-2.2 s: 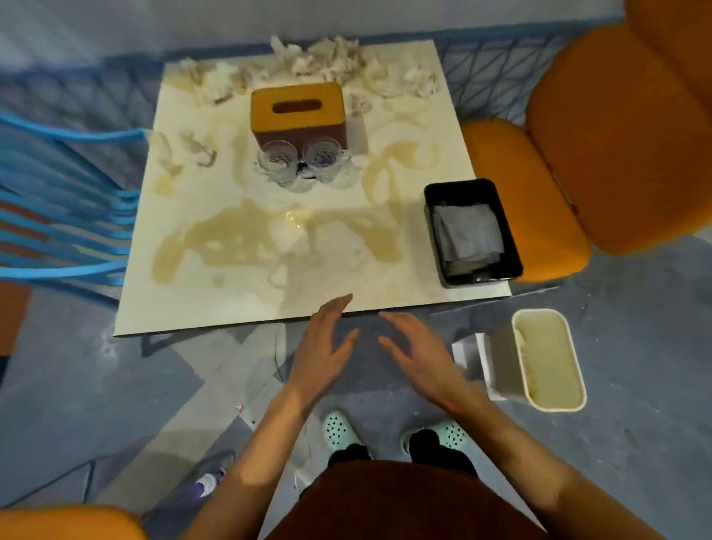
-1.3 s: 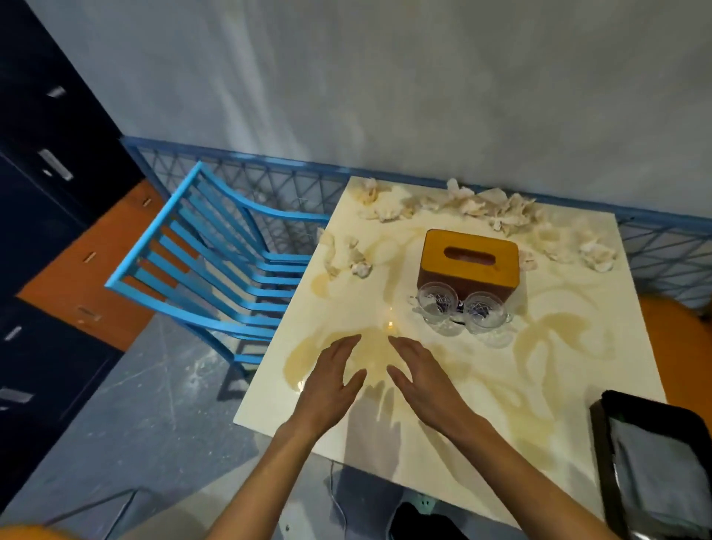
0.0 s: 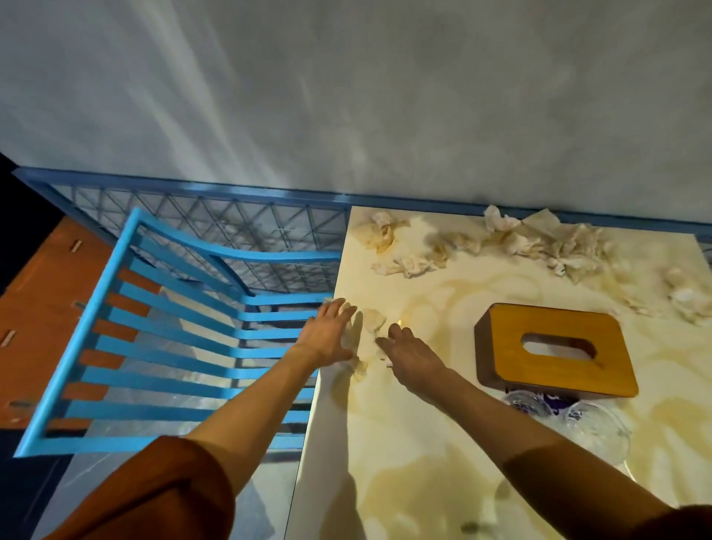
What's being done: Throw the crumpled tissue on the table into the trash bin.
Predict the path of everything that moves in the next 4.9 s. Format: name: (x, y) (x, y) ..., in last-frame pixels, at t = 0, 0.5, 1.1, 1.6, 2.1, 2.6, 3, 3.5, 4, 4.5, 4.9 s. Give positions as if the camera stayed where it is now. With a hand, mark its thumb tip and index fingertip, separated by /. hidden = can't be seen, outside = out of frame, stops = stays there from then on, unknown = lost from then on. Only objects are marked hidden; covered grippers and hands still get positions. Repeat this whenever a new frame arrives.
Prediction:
stained crumpled tissue: (352, 328) (357, 364) (367, 346) (392, 351) (473, 427) outside outside outside outside outside outside
crumpled white tissue: (377, 328) (382, 341) (393, 356) (419, 376) (542, 490) outside outside outside outside outside outside
left hand: (355, 357)/(353, 305) (351, 349)/(352, 342) (369, 360)/(380, 328) (393, 366)/(394, 353) (493, 467)/(497, 457) outside outside outside outside outside outside
right hand: (398, 361)/(382, 341) (394, 362)/(385, 350) (391, 368)/(386, 351) (419, 392)/(422, 345) (550, 516)/(547, 487) outside outside outside outside outside outside

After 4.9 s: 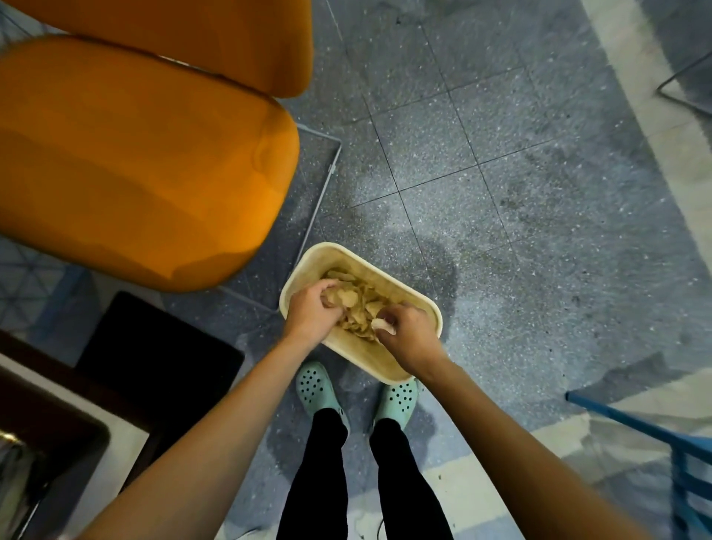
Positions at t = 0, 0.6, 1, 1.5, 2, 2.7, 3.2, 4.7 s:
crumpled white tissue: (382, 325) (364, 322) hidden hidden hidden hidden hidden hidden
left hand: (345, 308)/(341, 283) (338, 319)/(346, 297) (321, 361)/(333, 339) (247, 532)/(250, 491) outside unknown
right hand: (377, 330)/(378, 319) (363, 331)/(365, 308) (347, 360)/(342, 339) (312, 522)/(300, 479) outside outside unknown

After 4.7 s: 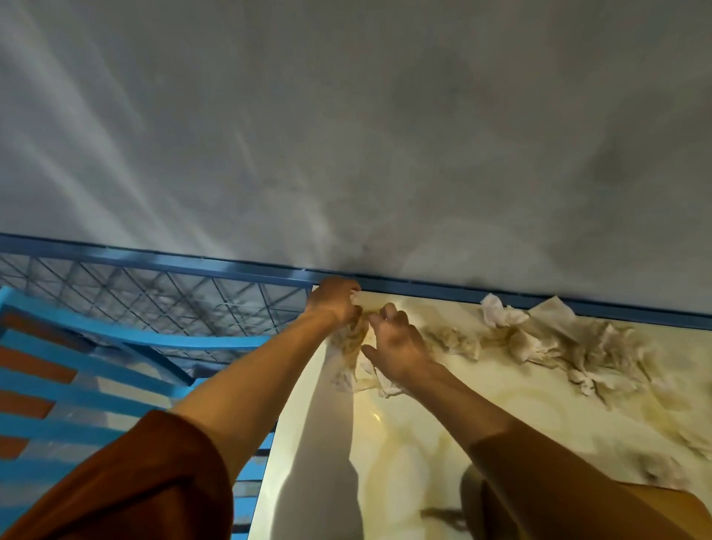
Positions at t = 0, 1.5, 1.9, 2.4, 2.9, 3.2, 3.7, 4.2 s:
small white tissue wad: (355, 298) (314, 364) (422, 497) hidden hidden hidden hidden hidden
brown-soaked tissue: (358, 332) (367, 382) outside hidden hidden hidden hidden hidden
left hand: (359, 307)/(360, 291) (307, 365)/(306, 352) (426, 503)/(422, 484) unknown
right hand: (363, 342)/(370, 320) (386, 374)/(381, 364) outside unknown

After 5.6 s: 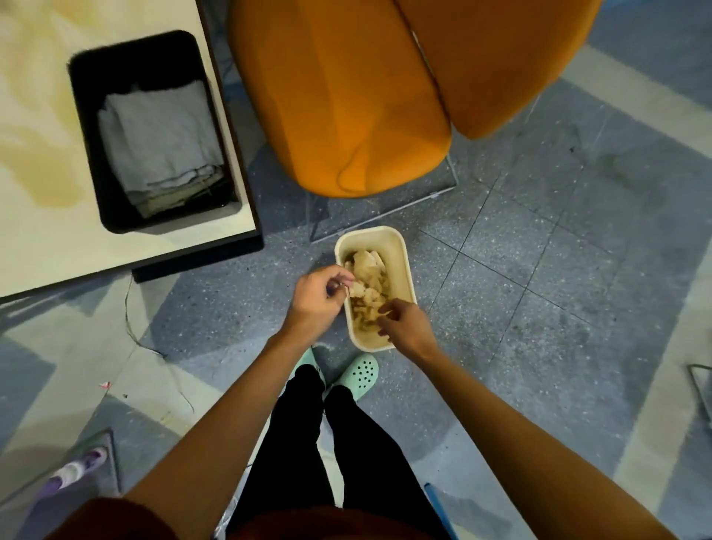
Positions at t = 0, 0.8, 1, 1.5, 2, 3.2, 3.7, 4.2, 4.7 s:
left hand: (339, 291)/(354, 282) (113, 302)/(126, 284) outside outside outside outside outside outside outside
right hand: (377, 321)/(378, 317) (149, 296)/(160, 301) (5, 300)/outside outside outside outside outside outside outside

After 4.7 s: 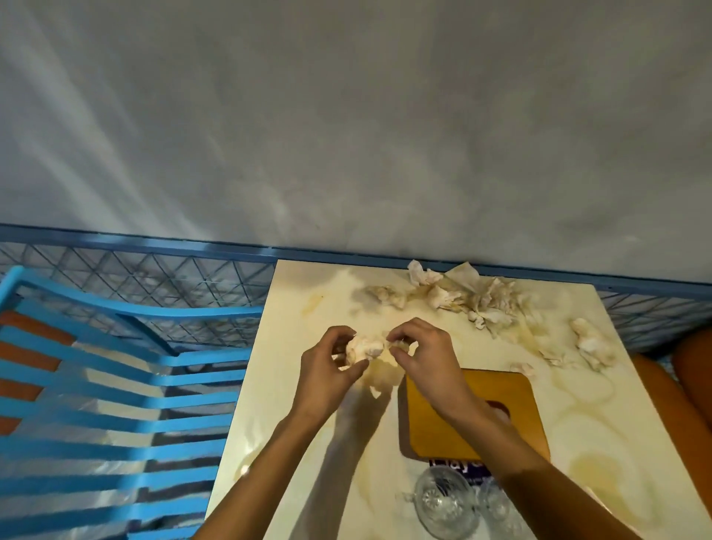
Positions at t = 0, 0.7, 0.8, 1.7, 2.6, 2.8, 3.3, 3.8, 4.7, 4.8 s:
crumpled off-white tissue: (363, 350) outside outside outside outside outside outside hidden hidden hidden
thin stained tissue scrap: (392, 344) outside outside outside outside outside hidden hidden hidden hidden
left hand: (370, 365)/(357, 338) outside outside outside outside outside outside outside outside outside
right hand: (391, 349)/(386, 341) outside outside outside outside outside outside outside outside outside

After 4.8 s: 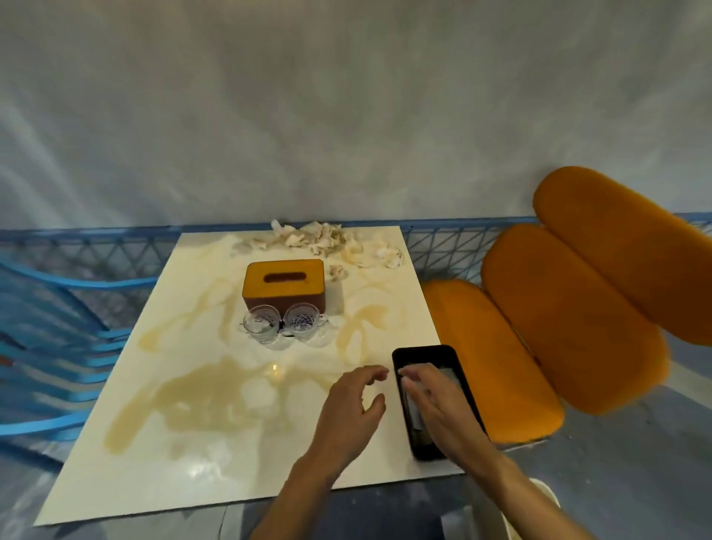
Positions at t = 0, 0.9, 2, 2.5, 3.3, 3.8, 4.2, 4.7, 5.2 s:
small pinkish tissue ball: (336, 272) hidden (345, 265) (345, 258) (331, 286) (350, 385) (415, 451) (505, 511) (526, 515)
small twisted tissue scrap: (362, 264) (362, 264) (358, 261) (360, 267) (358, 288) (384, 388) (447, 458) outside outside
left hand: (381, 395)/(390, 370) (343, 256)/(349, 248) (341, 264)/(342, 260) (347, 255)/(348, 250) (340, 291)/(335, 280) (360, 394)/(353, 384) (431, 466)/(428, 457) (518, 529)/(519, 512) (537, 531)/(531, 512)
right hand: (404, 376)/(395, 369) (365, 251)/(363, 251) (368, 259)/(360, 261) (371, 261)/(363, 260) (360, 286)/(357, 284) (391, 389)/(383, 380) (458, 463)/(450, 453) outside outside

